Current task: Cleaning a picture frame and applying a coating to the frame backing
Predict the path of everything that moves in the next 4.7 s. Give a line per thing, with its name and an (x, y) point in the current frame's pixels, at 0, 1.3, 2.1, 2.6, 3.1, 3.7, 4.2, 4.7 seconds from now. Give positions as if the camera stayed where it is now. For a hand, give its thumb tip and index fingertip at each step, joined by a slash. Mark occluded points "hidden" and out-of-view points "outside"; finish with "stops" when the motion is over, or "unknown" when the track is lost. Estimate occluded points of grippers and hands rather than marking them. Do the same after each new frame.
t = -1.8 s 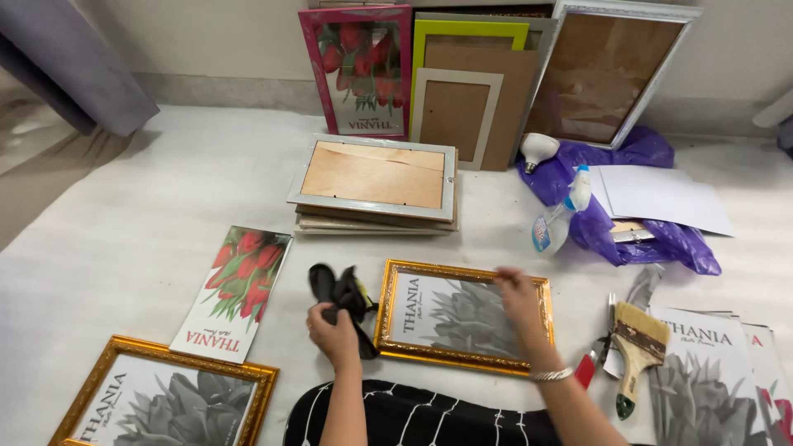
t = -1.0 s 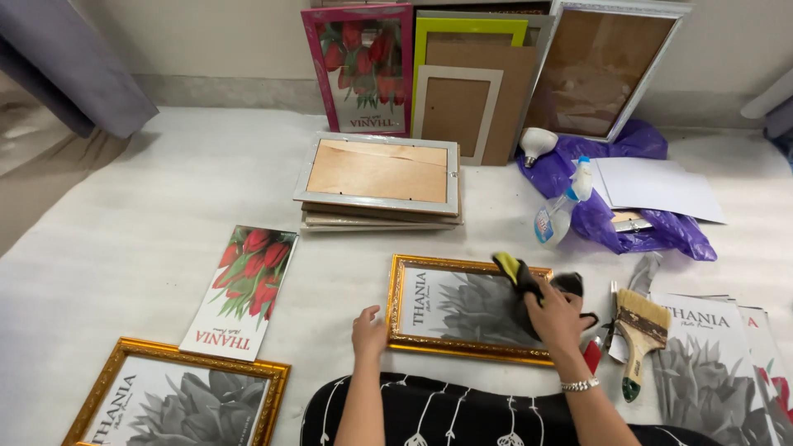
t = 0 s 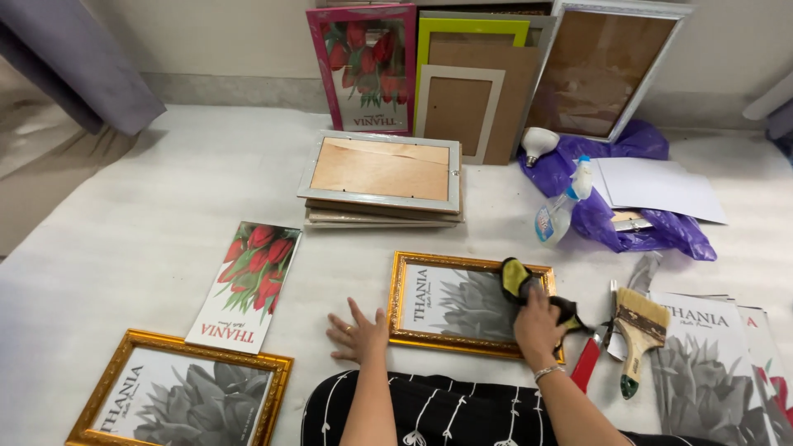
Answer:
black and yellow cleaning cloth: (535, 297) (424, 272) (435, 273) (541, 300) (429, 306) (436, 303) (531, 324) (414, 305)
right hand: (526, 311)/(530, 292) (411, 280)/(410, 268) (413, 289)/(417, 271) (522, 315)/(531, 299) (427, 328)/(423, 315) (424, 324)/(420, 304) (538, 343)/(528, 336) (405, 322)/(398, 308)

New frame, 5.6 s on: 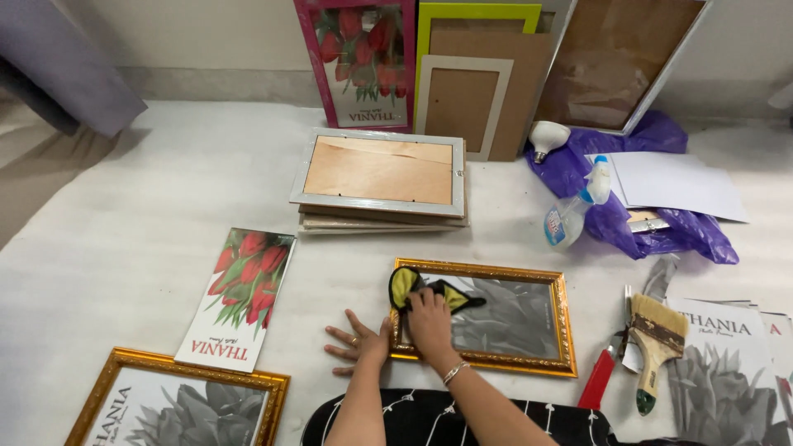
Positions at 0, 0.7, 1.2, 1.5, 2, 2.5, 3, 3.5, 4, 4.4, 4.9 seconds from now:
black and yellow cleaning cloth: (428, 292) (483, 285) (421, 305) (418, 306) (428, 321) (460, 274) (488, 292) (515, 334) (522, 288) (535, 300) (555, 341)
right hand: (414, 307)/(413, 292) (464, 297)/(466, 280) (418, 329)/(408, 313) (423, 323)/(411, 314) (432, 342)/(415, 333) (457, 293)/(443, 280) (489, 310)/(473, 294) (522, 358)/(506, 346) (521, 304)/(511, 291) (536, 317)/(528, 303) (555, 360)/(551, 342)

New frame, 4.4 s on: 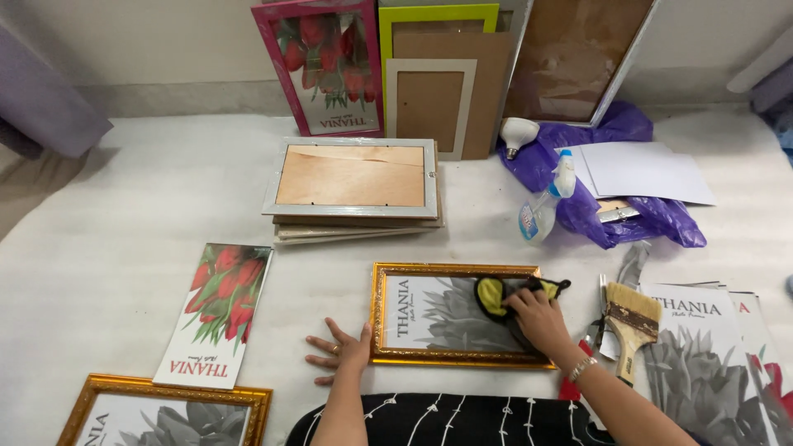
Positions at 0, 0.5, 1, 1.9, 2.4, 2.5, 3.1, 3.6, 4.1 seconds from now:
black and yellow cleaning cloth: (515, 297) (537, 336) (530, 276) (405, 279) (529, 294) (526, 295) (478, 308) (435, 299) (526, 326)
right hand: (518, 314)/(509, 300) (538, 355)/(534, 338) (531, 291)/(529, 279) (397, 291)/(393, 286) (521, 318)/(517, 296) (506, 315)/(512, 295) (482, 334)/(471, 319) (420, 319)/(418, 304) (540, 348)/(523, 337)

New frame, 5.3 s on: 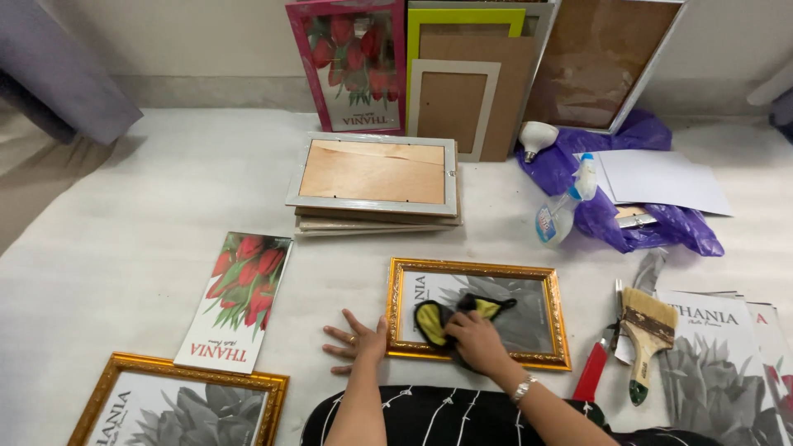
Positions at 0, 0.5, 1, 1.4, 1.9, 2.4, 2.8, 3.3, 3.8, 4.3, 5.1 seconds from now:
black and yellow cleaning cloth: (458, 318) (524, 299) (425, 295) (533, 284) (437, 275) (420, 319) (432, 264) (467, 295) (478, 333) (484, 283) (513, 302)
right hand: (460, 340)/(448, 332) (521, 319)/(507, 298) (407, 314)/(406, 290) (522, 303)/(521, 284) (418, 295)/(419, 269) (420, 344)/(407, 332) (431, 280)/(422, 256) (472, 308)/(458, 291) (496, 356)/(472, 347) (484, 306)/(470, 287) (522, 326)/(510, 310)

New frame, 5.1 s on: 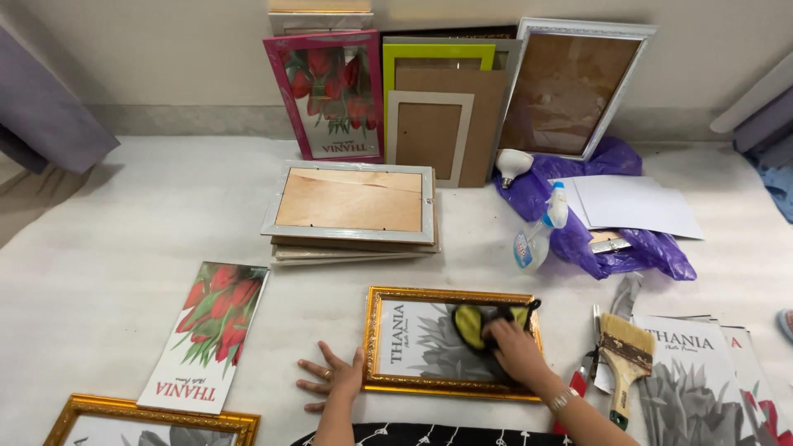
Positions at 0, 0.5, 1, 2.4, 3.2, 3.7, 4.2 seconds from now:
black and yellow cleaning cloth: (492, 326) (516, 302) (514, 346) (414, 315) (388, 300) (380, 346) (383, 306)
right hand: (501, 350)/(489, 334) (518, 312)/(514, 299) (529, 357)/(512, 351) (425, 330)/(410, 320) (389, 312)/(380, 300) (369, 366)/(366, 352) (371, 323)/(372, 307)

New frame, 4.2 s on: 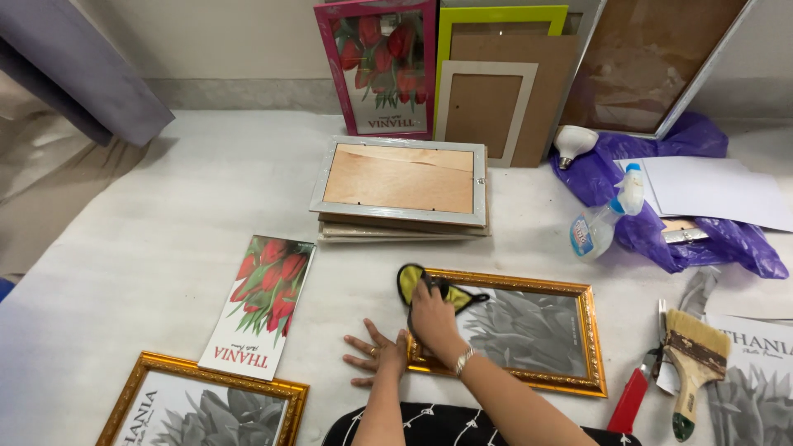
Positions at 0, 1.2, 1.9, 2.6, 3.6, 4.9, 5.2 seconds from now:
black and yellow cleaning cloth: (434, 290) (587, 288) (442, 268) (595, 290) (594, 294) (445, 348) (581, 367)
right hand: (420, 306)/(422, 291) (581, 301)/(577, 286) (429, 288)/(422, 269) (583, 295)/(586, 280) (581, 299)/(584, 290) (453, 379)/(437, 356) (590, 396)/(578, 379)

